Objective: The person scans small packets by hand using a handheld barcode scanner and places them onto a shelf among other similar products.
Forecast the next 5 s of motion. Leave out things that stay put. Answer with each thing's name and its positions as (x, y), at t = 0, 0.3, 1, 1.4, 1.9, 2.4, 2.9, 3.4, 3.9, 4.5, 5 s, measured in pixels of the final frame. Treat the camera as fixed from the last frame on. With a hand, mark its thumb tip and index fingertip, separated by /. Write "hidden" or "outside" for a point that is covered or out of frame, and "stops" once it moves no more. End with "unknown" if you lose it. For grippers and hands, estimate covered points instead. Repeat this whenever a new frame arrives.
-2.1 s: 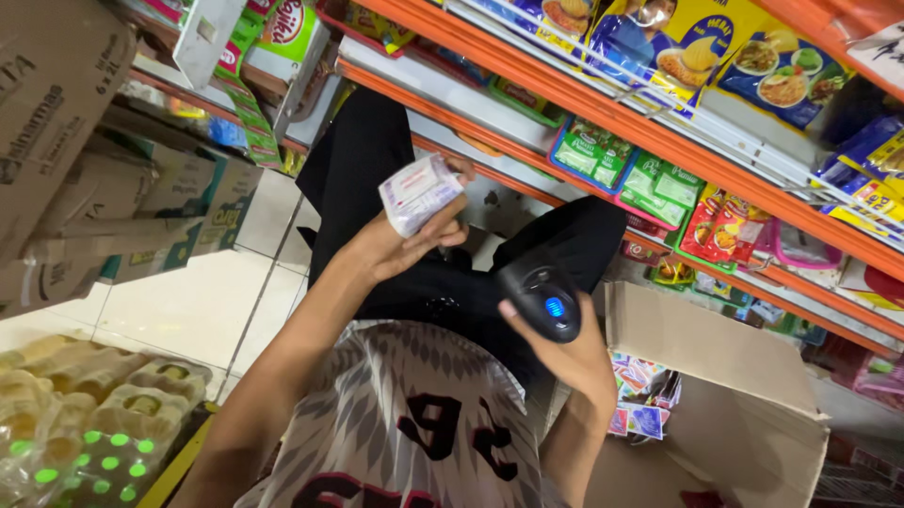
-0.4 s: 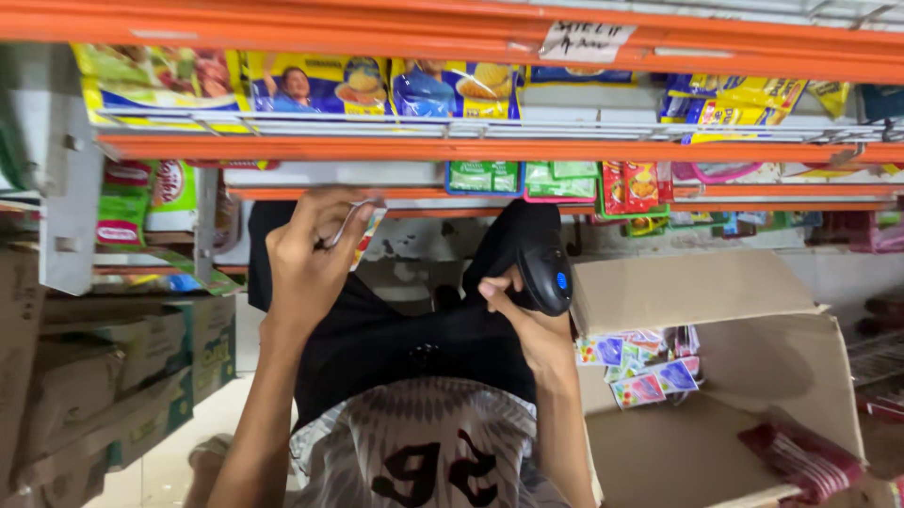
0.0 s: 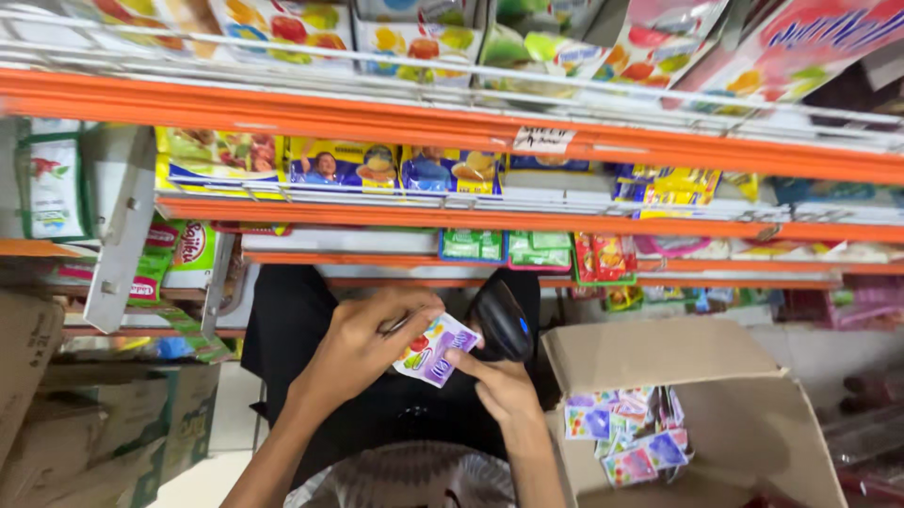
black handheld barcode scanner: (501, 322) (532, 345) outside hidden outside outside outside outside outside (744, 280) (734, 415)
purple Nutrijell sachet: (438, 350) (447, 353) outside hidden outside outside outside outside outside hidden hidden
left hand: (429, 322)/(428, 303) (418, 335)/(426, 309) outside unknown
right hand: (448, 357)/(466, 320) (461, 367)/(496, 354) outside unknown

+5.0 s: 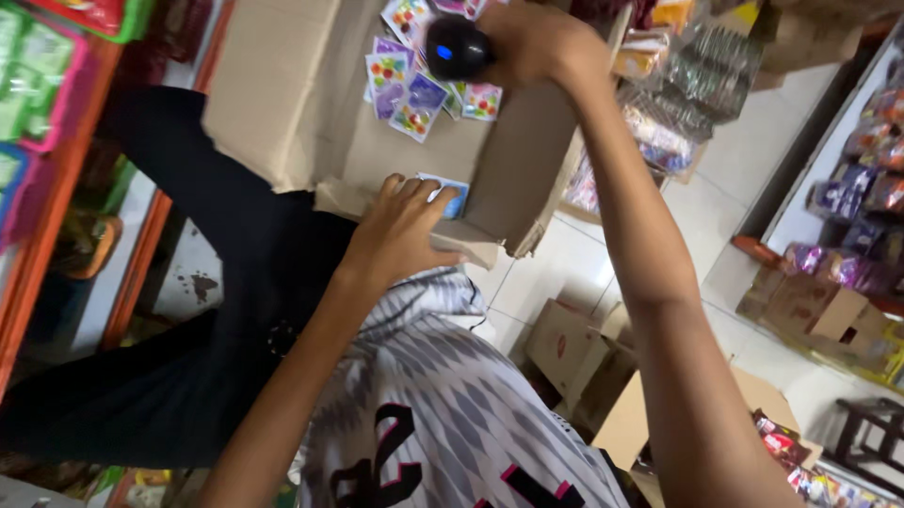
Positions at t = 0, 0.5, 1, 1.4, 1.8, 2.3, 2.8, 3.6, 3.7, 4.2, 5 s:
black handheld barcode scanner: (456, 48) (399, 169) (403, 127) (390, 76) (334, 222) (166, 360) (156, 350) (158, 367) (155, 374) (159, 376) (165, 370)
light blue Nutrijell sachet: (446, 196) (446, 196) (427, 155) (391, 151) (164, 463) outside outside outside outside outside outside
left hand: (467, 259)/(455, 192) (450, 249)/(434, 205) (462, 251)/(444, 209) (437, 227)/(411, 185) (278, 307)/(258, 289) (97, 401)/(94, 399) outside outside (3, 451)/(3, 438) outside (22, 420)/(40, 414)
right hand: (476, 80)/(492, 61) (431, 185)/(412, 162) (426, 141)/(411, 128) (411, 137)/(407, 100) (315, 293)/(339, 266) (163, 381)/(177, 367) (146, 376)/(167, 361) (166, 368)/(151, 366) (162, 373)/(140, 370) (166, 377)/(145, 373) (188, 385)/(186, 372)

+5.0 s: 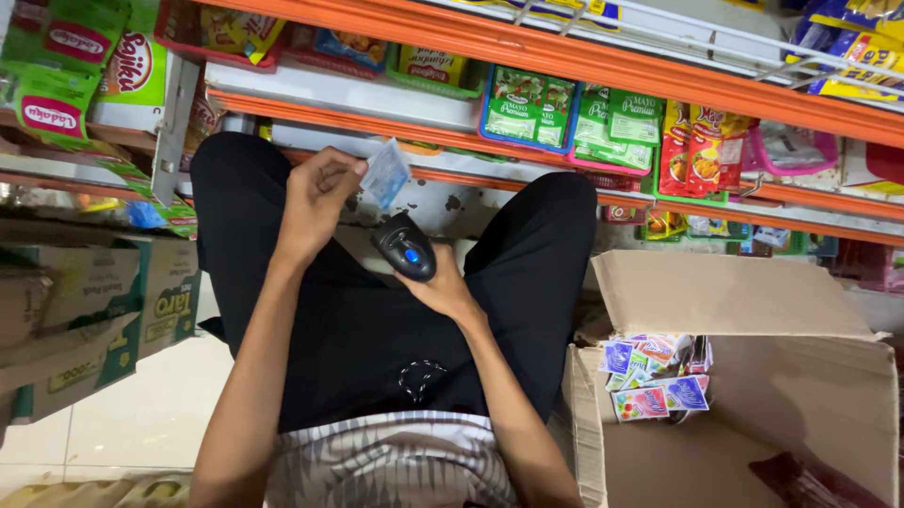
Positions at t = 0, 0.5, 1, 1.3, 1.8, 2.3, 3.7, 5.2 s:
black handheld barcode scanner: (404, 247) (470, 224) (477, 221) (480, 218) (586, 244) outside outside outside
light blue Nutrijell sachet: (384, 175) (415, 187) (426, 202) (423, 218) (473, 249) hidden outside hidden
left hand: (364, 167)/(363, 174) (372, 178)/(366, 171) (396, 182)/(389, 188) (397, 198)/(397, 167) (462, 206)/(456, 211) unknown
right hand: (395, 270)/(405, 264) (433, 231)/(437, 243) (459, 222)/(453, 202) (433, 232)/(446, 210) (503, 254)/(532, 241) outside outside (792, 497)/(766, 487)

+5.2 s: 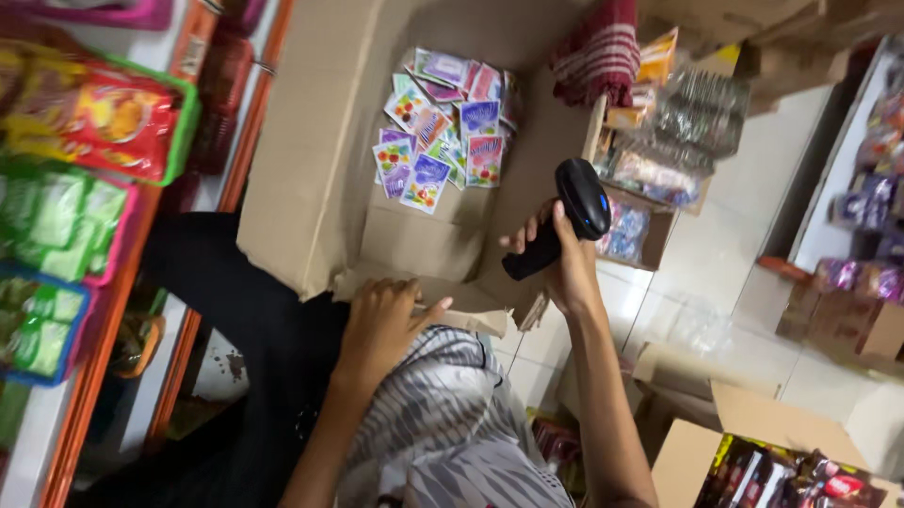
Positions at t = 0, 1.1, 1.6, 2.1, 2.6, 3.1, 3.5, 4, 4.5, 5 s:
black handheld barcode scanner: (581, 200) (536, 175) (288, 411) (135, 426) (163, 411) (158, 424) (161, 407) (190, 402) (164, 454) (173, 464)
blue-violet Nutrijell sachet: (425, 183) (443, 174) (252, 476) (149, 483) (218, 432) (182, 449) (171, 454) (188, 437) outside outside
left hand: (449, 304)/(417, 298) (419, 201)/(429, 185) (230, 506)/outside outside outside outside/(115, 492) outside/(128, 476) outside/(162, 462) outside outside
right hand: (558, 204)/(545, 220) (508, 199)/(515, 183) (283, 460)/(294, 444) (148, 466)/(149, 450) (170, 432)/(157, 411) (167, 456)/(153, 438) (167, 444)/(161, 427) (191, 424)/(184, 410) (167, 477)/(162, 463) (181, 492)/(191, 472)

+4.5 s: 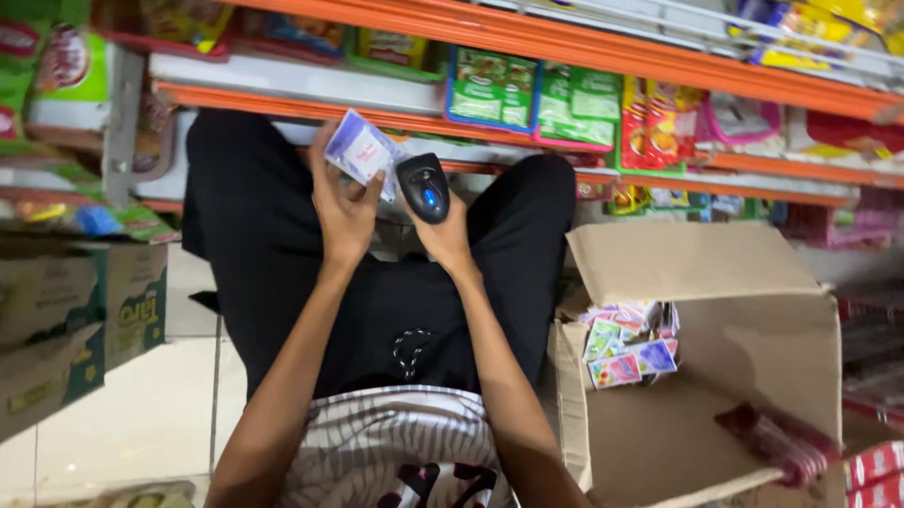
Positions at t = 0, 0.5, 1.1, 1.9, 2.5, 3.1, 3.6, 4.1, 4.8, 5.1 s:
black handheld barcode scanner: (424, 189) (417, 199) (438, 182) (459, 181) (466, 185) (467, 183) (466, 182) (451, 181) (481, 227) (618, 191)
blue-violet Nutrijell sachet: (363, 151) (345, 148) (382, 196) (354, 141) (374, 183) (392, 185) (335, 162) (379, 187) (417, 225) (531, 171)
left hand: (384, 178)/(328, 123) (352, 169)/(336, 121) (375, 204)/(372, 148) (336, 161)/(317, 120) (370, 188)/(354, 160) (364, 181)/(348, 170) (345, 180)/(338, 162) (367, 177)/(350, 178) (380, 206)/(374, 184) (461, 282)/(488, 187)
right hand: (403, 198)/(412, 189) (397, 214)/(404, 214) (401, 200)/(416, 196) (432, 181)/(433, 175) (445, 184)/(440, 180) (449, 181)/(445, 184) (451, 179)/(442, 176) (430, 187)/(430, 178) (428, 244)/(449, 228) (512, 189)/(553, 179)

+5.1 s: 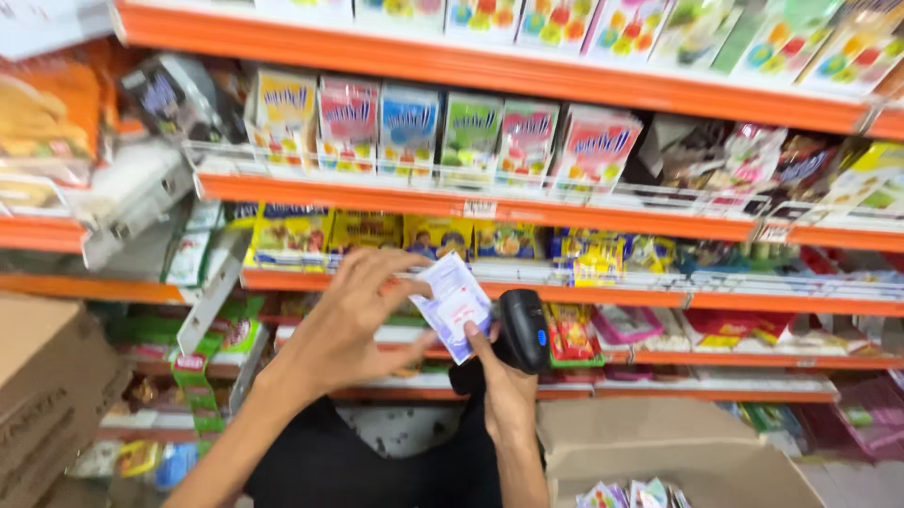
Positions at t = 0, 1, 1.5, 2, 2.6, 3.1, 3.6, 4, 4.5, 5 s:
black handheld barcode scanner: (523, 332) (545, 107) (542, 111) (538, 119) (536, 124) (536, 129) (538, 127) (573, 270) outside (591, 443)
blue-violet Nutrijell sachet: (455, 306) outside outside outside outside outside outside hidden hidden hidden
left hand: (423, 335)/(424, 294) outside outside outside outside outside outside (518, 71)/(534, 65) (631, 485)/(648, 463) outside
right hand: (467, 333)/(490, 328) (532, 131)/(548, 78) (526, 111)/(546, 74) (520, 119)/(540, 82) (518, 113)/(536, 91) (520, 110)/(536, 87) (525, 100)/(545, 93) (549, 287)/(571, 251) outside (605, 455)/(603, 445)

